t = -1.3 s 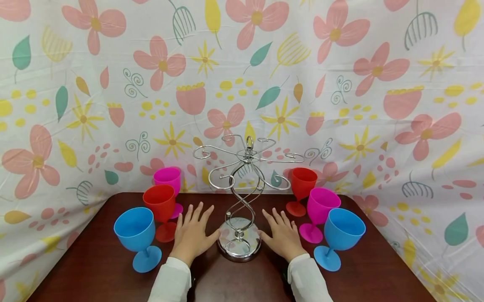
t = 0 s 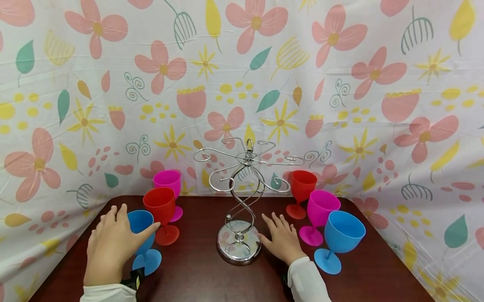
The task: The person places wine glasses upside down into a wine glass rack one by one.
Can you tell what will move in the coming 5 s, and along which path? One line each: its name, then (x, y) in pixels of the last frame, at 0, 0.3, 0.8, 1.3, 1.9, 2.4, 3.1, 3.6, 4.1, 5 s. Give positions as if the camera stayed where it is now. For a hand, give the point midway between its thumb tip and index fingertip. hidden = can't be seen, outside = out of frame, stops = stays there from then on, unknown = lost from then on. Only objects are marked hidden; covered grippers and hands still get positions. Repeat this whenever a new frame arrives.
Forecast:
blue plastic wine glass: (141, 239) (141, 238) (141, 237) (145, 241) (160, 234) (182, 221) (207, 221) (215, 224) (218, 226) (237, 232)
left hand: (148, 214) (150, 216) (150, 217) (147, 222) (152, 219) (165, 209) (192, 208) (202, 211) (207, 214) (234, 210)

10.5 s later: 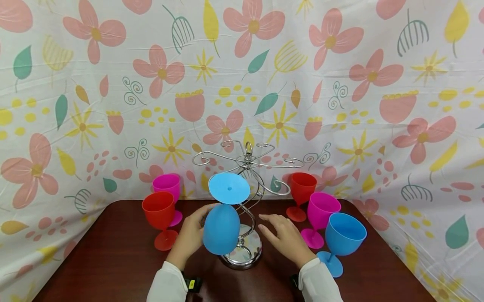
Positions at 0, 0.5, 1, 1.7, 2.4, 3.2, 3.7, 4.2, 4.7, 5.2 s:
red plastic wine glass: (160, 216) (160, 216) (162, 213) (163, 217) (159, 231) (158, 248) (153, 254) (175, 242) (202, 243) (212, 242)
left hand: (226, 215) (179, 195) (166, 200) (165, 203) (165, 216) (146, 227) (141, 230) (159, 226) (182, 229) (190, 232)
right hand: (266, 222) (264, 224) (263, 225) (264, 225) (265, 224) (269, 223) (269, 223) (269, 227) (259, 231) (249, 238)

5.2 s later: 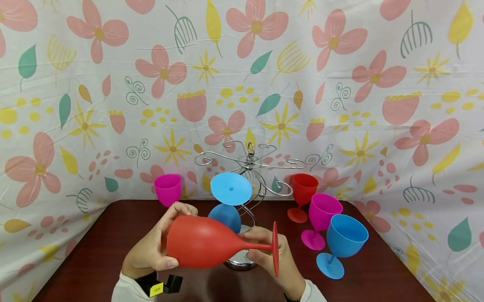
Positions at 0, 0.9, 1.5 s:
red plastic wine glass: (214, 242) (229, 246) (261, 249)
left hand: (192, 233) (206, 242) (185, 199)
right hand: (251, 239) (269, 239) (287, 223)

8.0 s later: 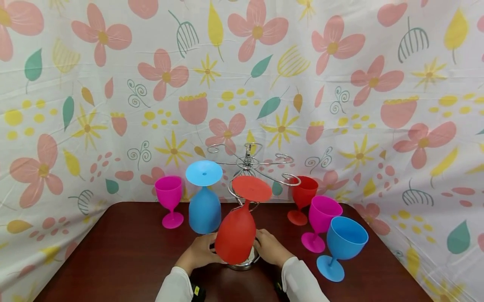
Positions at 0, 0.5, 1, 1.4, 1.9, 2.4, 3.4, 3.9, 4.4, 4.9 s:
left hand: (236, 245) (230, 247) (231, 245) (249, 249) (249, 247) (236, 248) (229, 249) (229, 249) (210, 238) (178, 192)
right hand: (258, 239) (262, 243) (263, 241) (256, 231) (248, 229) (255, 232) (262, 240) stops

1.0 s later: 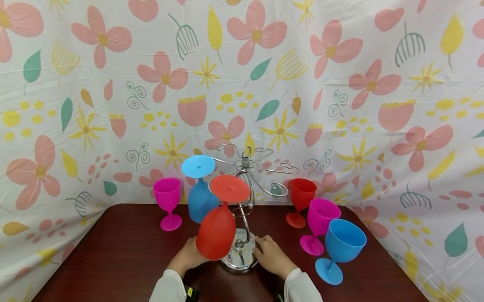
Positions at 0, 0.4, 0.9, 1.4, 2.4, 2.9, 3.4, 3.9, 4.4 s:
left hand: (230, 248) (247, 251) (247, 250) (235, 250) (227, 252) (227, 251) (208, 241) (176, 194) (181, 183)
right hand: (261, 243) (255, 234) (247, 231) (254, 234) (260, 243) stops

